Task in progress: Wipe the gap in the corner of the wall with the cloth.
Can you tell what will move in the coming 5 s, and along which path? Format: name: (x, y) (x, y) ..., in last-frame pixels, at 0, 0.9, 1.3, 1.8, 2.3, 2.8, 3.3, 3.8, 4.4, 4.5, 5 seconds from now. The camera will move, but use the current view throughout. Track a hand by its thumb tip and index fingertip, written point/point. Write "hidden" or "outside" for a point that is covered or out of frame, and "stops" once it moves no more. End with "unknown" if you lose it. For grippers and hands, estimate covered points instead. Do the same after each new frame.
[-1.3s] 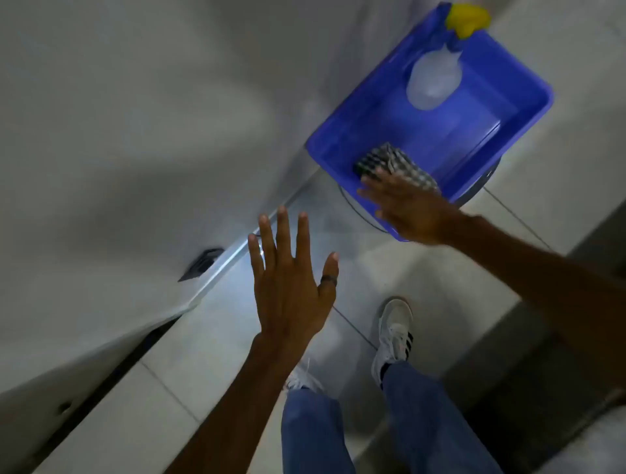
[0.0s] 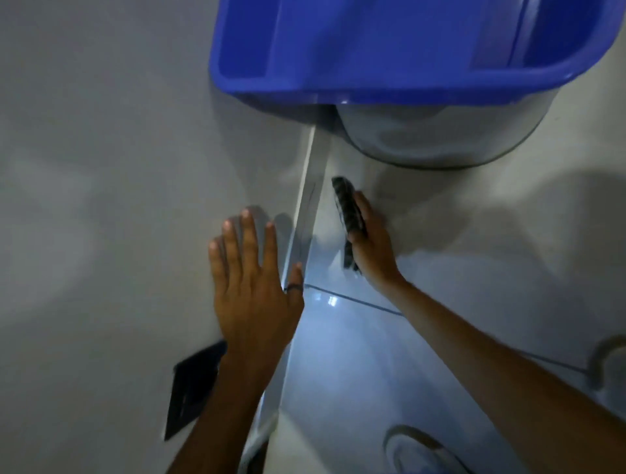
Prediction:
black and white checkered cloth: (347, 217) (310, 157) (295, 246) (310, 154) (279, 327) (293, 238) (277, 369) (284, 315) (306, 181) (300, 219) (286, 299)
left hand: (294, 260)/(262, 219) (263, 248)/(242, 200) (267, 241)/(246, 192) (262, 233)/(250, 189) (258, 259)/(242, 210) (219, 368)/(193, 327) (219, 356)/(192, 318) (234, 307)/(208, 261) (234, 312)/(207, 266) (239, 304)/(211, 258) (244, 298)/(219, 251)
right hand: (349, 216)/(353, 189) (304, 169)/(321, 150) (270, 267)/(294, 230) (301, 170)/(319, 147) (256, 356)/(284, 310) (279, 259)/(303, 230) (252, 396)/(283, 342) (266, 330)/(294, 293) (293, 190)/(317, 168) (284, 228)/(309, 199) (270, 312)/(295, 277)

